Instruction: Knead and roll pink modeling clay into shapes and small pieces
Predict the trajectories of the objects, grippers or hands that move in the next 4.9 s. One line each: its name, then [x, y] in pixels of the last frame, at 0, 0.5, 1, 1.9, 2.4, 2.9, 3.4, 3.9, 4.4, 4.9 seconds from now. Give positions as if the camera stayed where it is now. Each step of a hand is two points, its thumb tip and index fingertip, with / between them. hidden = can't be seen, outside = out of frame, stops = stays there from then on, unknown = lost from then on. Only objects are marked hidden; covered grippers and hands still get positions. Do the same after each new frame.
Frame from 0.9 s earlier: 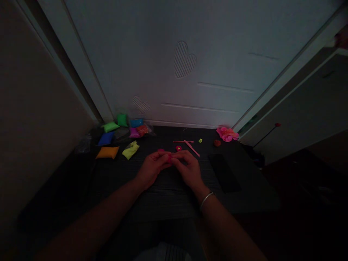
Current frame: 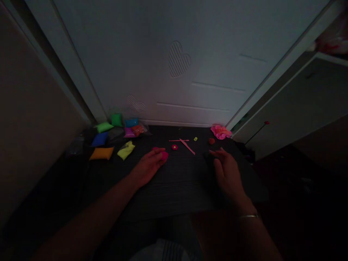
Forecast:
right hand: [213, 162]/[211, 153] [222, 170]/[218, 164] [237, 165]/[232, 157] [164, 165]/[166, 149] [166, 159]/[163, 150] [162, 162]/[160, 153] [162, 160]/[161, 148] [162, 161]/[159, 152] [163, 159]/[160, 147] [161, 161]/[158, 150]

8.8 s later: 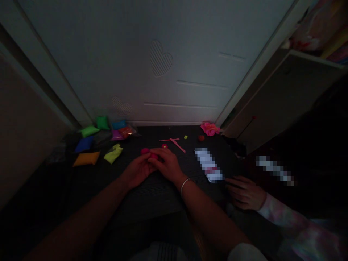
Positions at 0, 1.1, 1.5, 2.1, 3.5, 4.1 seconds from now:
right hand: [150, 160]/[148, 152] [150, 161]/[149, 151] [149, 162]/[148, 152] [150, 161]/[152, 146] [151, 160]/[150, 149] [156, 155]/[154, 147]

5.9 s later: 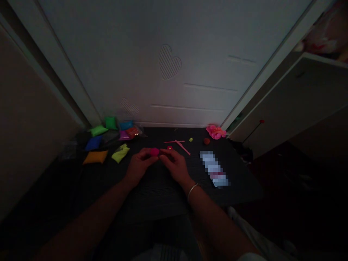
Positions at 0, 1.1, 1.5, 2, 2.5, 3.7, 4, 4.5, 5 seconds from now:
pink modeling clay lump: [156, 152] [161, 152] [159, 154] [159, 152] [160, 156] stops

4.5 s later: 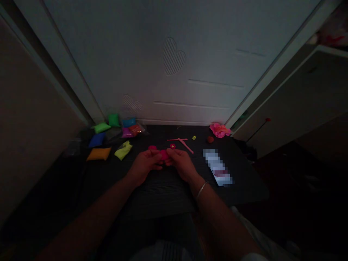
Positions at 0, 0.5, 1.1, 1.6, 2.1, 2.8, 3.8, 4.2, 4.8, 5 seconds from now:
pink modeling clay lump: [164, 155] [162, 155] [161, 155] [165, 155] [165, 153] [164, 152] [165, 154] [164, 154] [164, 156] [169, 149]
left hand: [164, 155]/[162, 155] [164, 157]/[163, 153] [165, 158]/[163, 159] [161, 156]/[164, 153] [166, 159]/[168, 157] [167, 158]/[169, 156] [165, 159]/[166, 161] [164, 158]/[167, 159] [163, 157]/[164, 160] [162, 155]/[163, 159]
right hand: [166, 151]/[164, 155] [164, 154]/[164, 156] [162, 156]/[163, 156] [165, 153]/[165, 155] [169, 151]/[164, 150] [162, 160]/[163, 147] [163, 158]/[161, 149] [162, 163]/[162, 144] [160, 164]/[160, 150] [169, 153]/[169, 144]

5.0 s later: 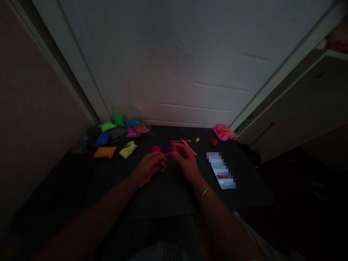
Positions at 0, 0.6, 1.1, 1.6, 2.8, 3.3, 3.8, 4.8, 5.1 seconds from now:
pink modeling clay lump: [173, 150] [171, 150] [174, 150] [186, 146] [166, 155] [165, 156] [166, 155] [166, 157] [166, 154]
left hand: [166, 155]/[166, 160] [162, 152]/[160, 150] [167, 160]/[167, 158] [164, 160]/[165, 156] [169, 158]/[165, 154] [168, 158]/[165, 153] stops
right hand: [172, 153]/[173, 145] [169, 156]/[170, 147] [171, 155]/[174, 145] [179, 149]/[185, 141] [168, 155]/[166, 154] [167, 155]/[165, 156] [167, 155]/[166, 154] stops

